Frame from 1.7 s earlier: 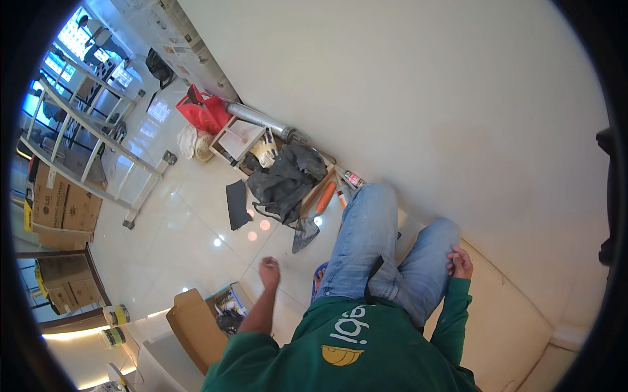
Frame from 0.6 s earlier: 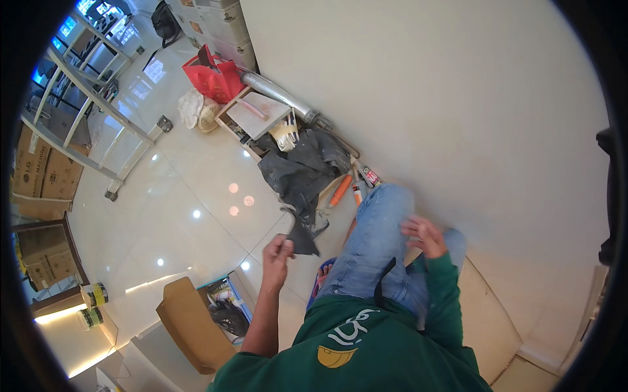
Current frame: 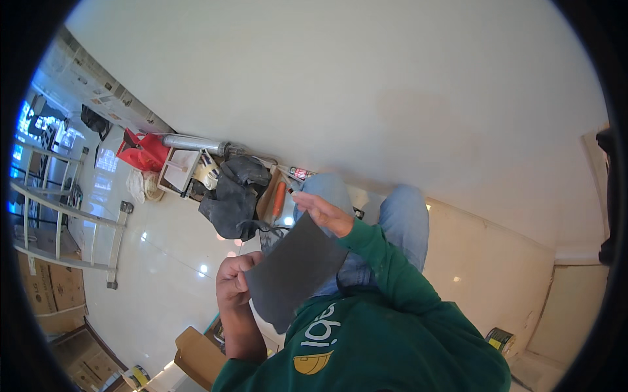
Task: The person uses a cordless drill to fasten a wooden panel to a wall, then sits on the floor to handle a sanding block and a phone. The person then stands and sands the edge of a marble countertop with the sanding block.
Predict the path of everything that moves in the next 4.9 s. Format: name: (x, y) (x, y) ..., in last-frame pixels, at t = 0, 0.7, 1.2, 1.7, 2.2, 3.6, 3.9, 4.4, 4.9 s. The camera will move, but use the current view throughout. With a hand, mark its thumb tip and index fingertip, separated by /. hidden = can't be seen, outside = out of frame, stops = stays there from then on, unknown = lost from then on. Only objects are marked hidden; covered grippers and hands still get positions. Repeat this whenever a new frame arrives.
dark gray sandpaper sheet: (292, 271) (378, 224) (401, 224) (396, 226) (389, 228) (399, 225) (403, 223) (405, 219) (383, 202)
left hand: (239, 280)/(250, 286) (370, 221)/(325, 183) (386, 238)/(376, 204) (387, 227)/(377, 210) (382, 224)/(374, 211) (382, 203)/(374, 210) (384, 219)/(372, 229) (381, 222)/(373, 229) (348, 202)/(377, 197)
right hand: (312, 208)/(297, 197) (416, 212)/(410, 208) (420, 217)/(415, 210) (416, 216)/(414, 208) (406, 215)/(401, 218) (422, 211)/(417, 216) (426, 211)/(421, 217) (428, 209)/(423, 213) (395, 238)/(395, 221)

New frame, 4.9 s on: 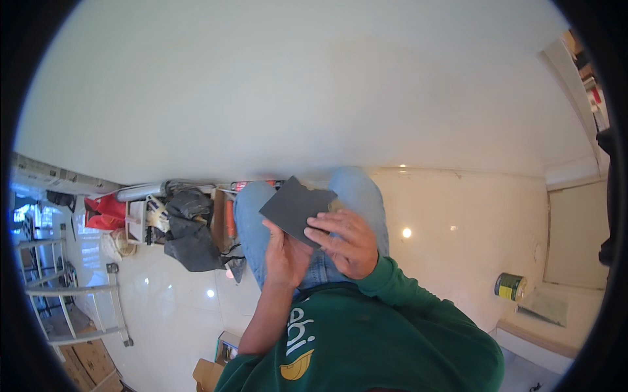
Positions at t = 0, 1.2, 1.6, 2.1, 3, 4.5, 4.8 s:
dark gray sandpaper sheet: (296, 209) (316, 225) (315, 238) (318, 238) (317, 238) (305, 230) (314, 237)
left hand: (262, 219)/(296, 201) (295, 226)/(296, 213) (286, 227)/(298, 219) (297, 226)/(303, 221) (301, 231)/(301, 226) (288, 225)/(279, 235) (300, 236)/(293, 239)
right hand: (324, 243)/(312, 227) (332, 223)/(325, 211) (349, 241)/(316, 235) (352, 241)/(315, 239) (316, 232)/(320, 229) (311, 224)/(312, 221) (317, 247)/(311, 234)

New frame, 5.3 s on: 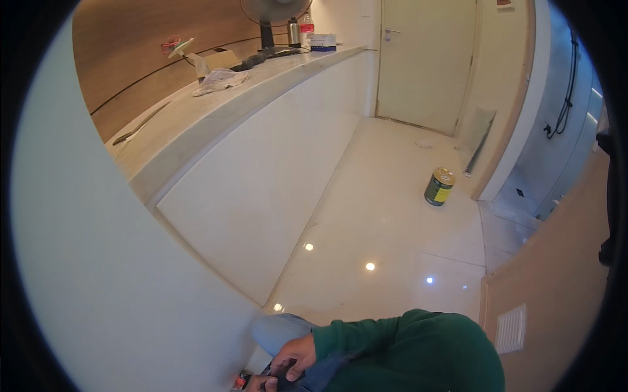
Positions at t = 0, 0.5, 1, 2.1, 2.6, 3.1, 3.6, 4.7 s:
dark gray sandpaper sheet: (282, 374) (263, 325) (431, 267) (350, 119) (313, 62) (290, 97) (267, 114) (296, 90)
left hand: (274, 378)/(273, 380) (260, 313)/(253, 317) (216, 139)/(197, 118) (268, 118)/(261, 104) (220, 116)/(210, 107) unknown
right hand: (288, 379)/(277, 376) (269, 331)/(255, 326) (440, 263)/(418, 257) (356, 115)/(346, 114) (322, 73)/(308, 59) (309, 105)/(286, 90) (279, 123)/(255, 108) (298, 105)/(282, 89)

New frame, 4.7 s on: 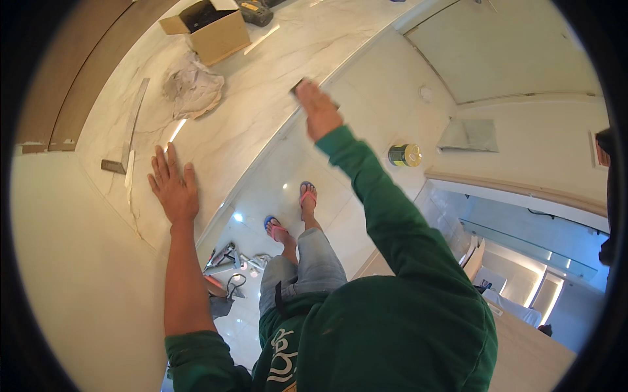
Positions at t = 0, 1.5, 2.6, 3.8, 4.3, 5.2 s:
dark gray sandpaper sheet: (311, 96) (266, 137) (337, 68) (366, 50) (361, 61) (370, 52)
right hand: (306, 118)/(296, 91) (260, 157)/(257, 130) (333, 84)/(323, 61) (363, 66)/(355, 44) (361, 71)/(353, 49) (364, 72)/(357, 48)

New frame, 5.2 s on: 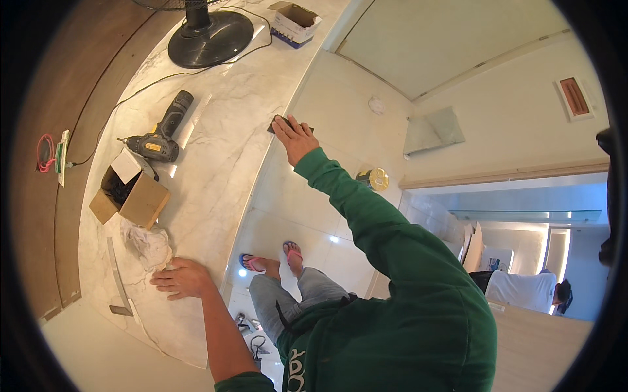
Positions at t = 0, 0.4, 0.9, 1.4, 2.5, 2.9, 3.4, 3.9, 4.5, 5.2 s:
dark gray sandpaper sheet: (289, 127) (286, 129) (280, 155) (285, 130) (273, 148) (269, 158) (286, 128) (288, 130) (290, 125) (287, 136)
right hand: (290, 151)/(274, 131) (288, 153)/(272, 132) (285, 161)/(266, 143) (287, 152)/(271, 130) (282, 164)/(264, 142) (278, 166)/(260, 147) (287, 151)/(272, 130) (289, 146)/(276, 126) (288, 150)/(274, 129) (286, 150)/(273, 131)

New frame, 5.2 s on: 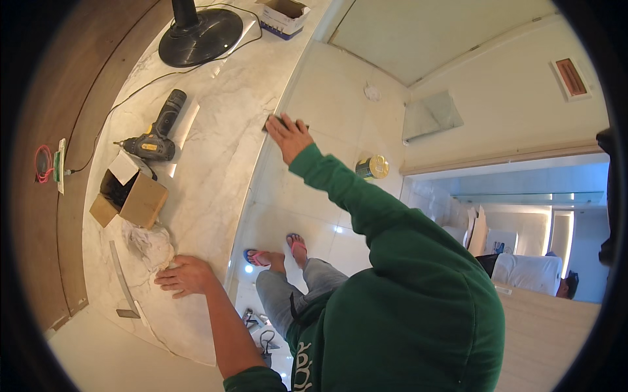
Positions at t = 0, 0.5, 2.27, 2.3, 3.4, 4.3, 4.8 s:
dark gray sandpaper sheet: (283, 126) (281, 128) (280, 129) (280, 123) (279, 116) (251, 309) (371, 244)
left hand: (173, 259)/(156, 275) (174, 260)/(157, 276) (173, 259)/(156, 275) (173, 259)/(156, 275) (171, 259)/(155, 275) (168, 257)/(152, 275) (224, 257)/(197, 244)
right hand: (282, 141)/(268, 123) (285, 145)/(267, 125) (284, 145)/(266, 124) (284, 146)/(266, 124) (280, 139)/(264, 118) (252, 320)/(239, 317) (374, 242)/(368, 236)

